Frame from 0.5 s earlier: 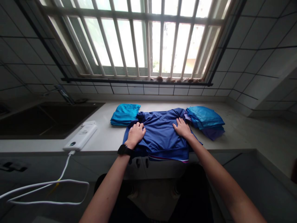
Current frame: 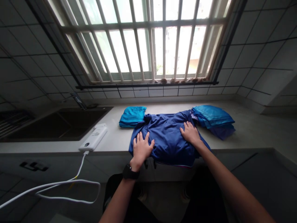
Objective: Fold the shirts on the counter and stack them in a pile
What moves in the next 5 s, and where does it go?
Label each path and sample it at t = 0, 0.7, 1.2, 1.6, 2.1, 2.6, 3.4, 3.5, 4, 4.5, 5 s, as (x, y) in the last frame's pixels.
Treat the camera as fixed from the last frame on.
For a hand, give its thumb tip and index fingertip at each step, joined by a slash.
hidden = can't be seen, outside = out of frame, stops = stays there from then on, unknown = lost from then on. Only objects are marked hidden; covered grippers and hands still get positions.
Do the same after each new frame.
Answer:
navy blue polo shirt: (167, 138) (167, 138) (167, 137) (166, 135) (167, 136) (168, 135) (161, 131) (165, 130) (163, 136) stops
left hand: (152, 140)/(148, 133) (151, 141)/(150, 133) (151, 141)/(149, 134) (148, 140)/(142, 135) (148, 145)/(154, 144) (148, 128)/(148, 129) (137, 107)/(135, 112) (144, 102)/(138, 100) (142, 121)/(142, 121) unknown
right hand: (181, 128)/(184, 123) (180, 129)/(180, 126) (181, 129)/(180, 126) (184, 128)/(183, 125) (185, 149)/(180, 144) (178, 155)/(171, 142) (181, 111)/(183, 117) (175, 102)/(177, 99) (170, 125)/(168, 121) (181, 121)/(175, 117) (191, 112)/(187, 110)

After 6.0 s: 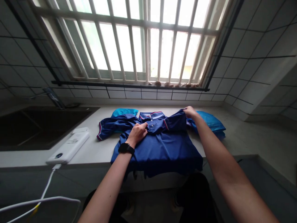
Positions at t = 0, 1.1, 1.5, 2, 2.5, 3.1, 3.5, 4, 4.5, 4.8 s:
pile of blue and purple shirts: (210, 124) (210, 124) (210, 124) (210, 124) (210, 124) (210, 124) (210, 124) (208, 125) (220, 123) (226, 124)
left hand: (145, 129)/(147, 128) (149, 135)/(150, 130) (148, 133)/(148, 128) (147, 132)/(147, 129) (153, 143)/(152, 146) (140, 137)/(138, 134) (150, 135)/(149, 129) stops
right hand: (182, 107)/(181, 108) (154, 116)/(154, 113) (160, 116)/(160, 111) (196, 99)/(195, 95) (162, 133)/(162, 129) (170, 127)/(170, 124) (166, 135)/(165, 129) (191, 123)/(191, 116) (205, 122)/(204, 117) (184, 120)/(184, 115)

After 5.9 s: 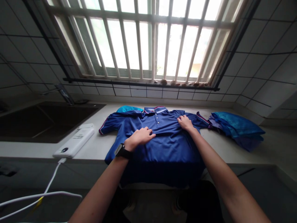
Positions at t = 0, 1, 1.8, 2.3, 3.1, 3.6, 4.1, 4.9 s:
left hand: (154, 133)/(153, 132) (154, 117)/(152, 114) (154, 117)/(151, 114) (156, 124)/(153, 119) (154, 123)/(152, 119) (155, 124)/(153, 119) (143, 115)/(143, 112) (128, 103)/(128, 104)
right hand: (177, 119)/(177, 118) (203, 119)/(203, 116) (185, 120)/(186, 117) (186, 121)/(187, 117) (199, 113)/(198, 108) (178, 123)/(180, 119) (178, 122)/(180, 118) (176, 123)/(178, 119)

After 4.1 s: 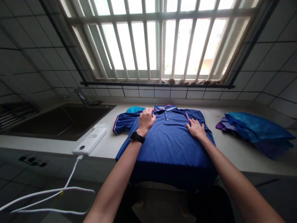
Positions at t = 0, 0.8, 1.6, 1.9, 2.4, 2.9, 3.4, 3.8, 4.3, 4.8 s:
left hand: (151, 115)/(151, 112) (137, 102)/(136, 104) (165, 121)/(164, 116) (143, 113)/(142, 111) (122, 115)/(117, 114) (124, 119)/(118, 118) (124, 119)/(118, 116) (123, 113)/(118, 111) (146, 126)/(145, 119) (147, 126)/(145, 126)

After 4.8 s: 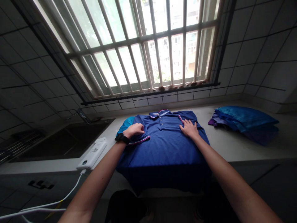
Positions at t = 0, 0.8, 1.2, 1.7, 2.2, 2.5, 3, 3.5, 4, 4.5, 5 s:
left hand: (143, 133)/(142, 134) (151, 128)/(152, 127) (151, 129)/(152, 128) (151, 129)/(152, 127) (151, 129)/(152, 128) (151, 129)/(152, 128) (152, 128)/(152, 127) (151, 128)/(152, 128) (151, 128)/(152, 128) (151, 128)/(151, 127) (150, 127)/(151, 119)
right hand: (180, 124)/(182, 120) (155, 120)/(153, 119) (160, 113)/(158, 113) (155, 119)/(152, 118) (164, 113)/(159, 107) (166, 112)/(163, 112) (171, 119)/(166, 117) (167, 114)/(171, 112) (163, 108)/(164, 106) (172, 120)/(169, 118) (173, 121)/(171, 122)

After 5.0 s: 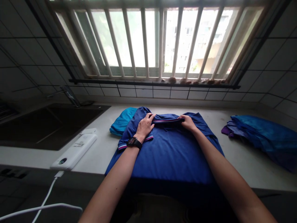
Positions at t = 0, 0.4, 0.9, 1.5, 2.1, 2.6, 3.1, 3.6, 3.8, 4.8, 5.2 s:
navy blue polo shirt: (165, 149) (164, 149) (174, 155) (169, 161) (170, 152) (173, 146) (175, 144) (178, 153) (178, 153) (179, 152) (180, 158)
left hand: (153, 124)/(156, 115) (152, 120)/(157, 116) (157, 125)/(162, 122) (153, 162)/(163, 155) (159, 139)/(165, 135) (162, 127)/(167, 124) (161, 115)/(166, 113) (153, 174)/(164, 171) (151, 168)/(158, 156) (151, 147)/(160, 143) (139, 156)/(148, 152)
right hand: (180, 122)/(178, 122) (180, 121)/(177, 121) (199, 126)/(198, 126) (204, 167)/(192, 149) (198, 142)/(190, 135) (195, 130)/(191, 124) (194, 118)/(190, 112) (227, 186)/(215, 186) (219, 168)/(207, 157) (216, 156)/(200, 145) (224, 165)/(213, 163)

